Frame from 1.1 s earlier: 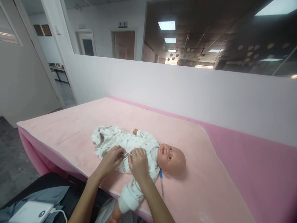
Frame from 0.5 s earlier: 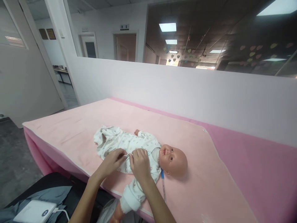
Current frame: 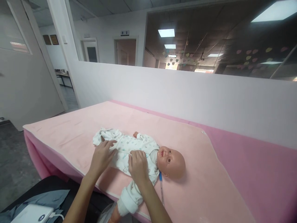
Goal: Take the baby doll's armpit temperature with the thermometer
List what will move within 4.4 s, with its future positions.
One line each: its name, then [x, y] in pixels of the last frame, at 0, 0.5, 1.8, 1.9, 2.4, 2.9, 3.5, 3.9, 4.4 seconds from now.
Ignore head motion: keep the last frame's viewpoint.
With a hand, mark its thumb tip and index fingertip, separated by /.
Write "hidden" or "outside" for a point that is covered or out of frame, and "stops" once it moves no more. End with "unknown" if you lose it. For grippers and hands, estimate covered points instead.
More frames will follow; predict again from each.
glass thermometer with blue cap: [162, 188] [162, 188] [167, 191] [170, 182] [167, 141] [181, 124] [173, 130] [165, 138] [165, 183]
left hand: [118, 149]/[118, 145] [121, 155]/[122, 150] [118, 159]/[117, 147] stops
right hand: [131, 155]/[130, 156] [135, 155]/[132, 153] [176, 194]/[175, 205] [183, 184]/[190, 202] [187, 132]/[194, 149] [178, 128]/[187, 138] [186, 125]/[196, 136] [176, 127]/[185, 133] [174, 165]/[176, 176]

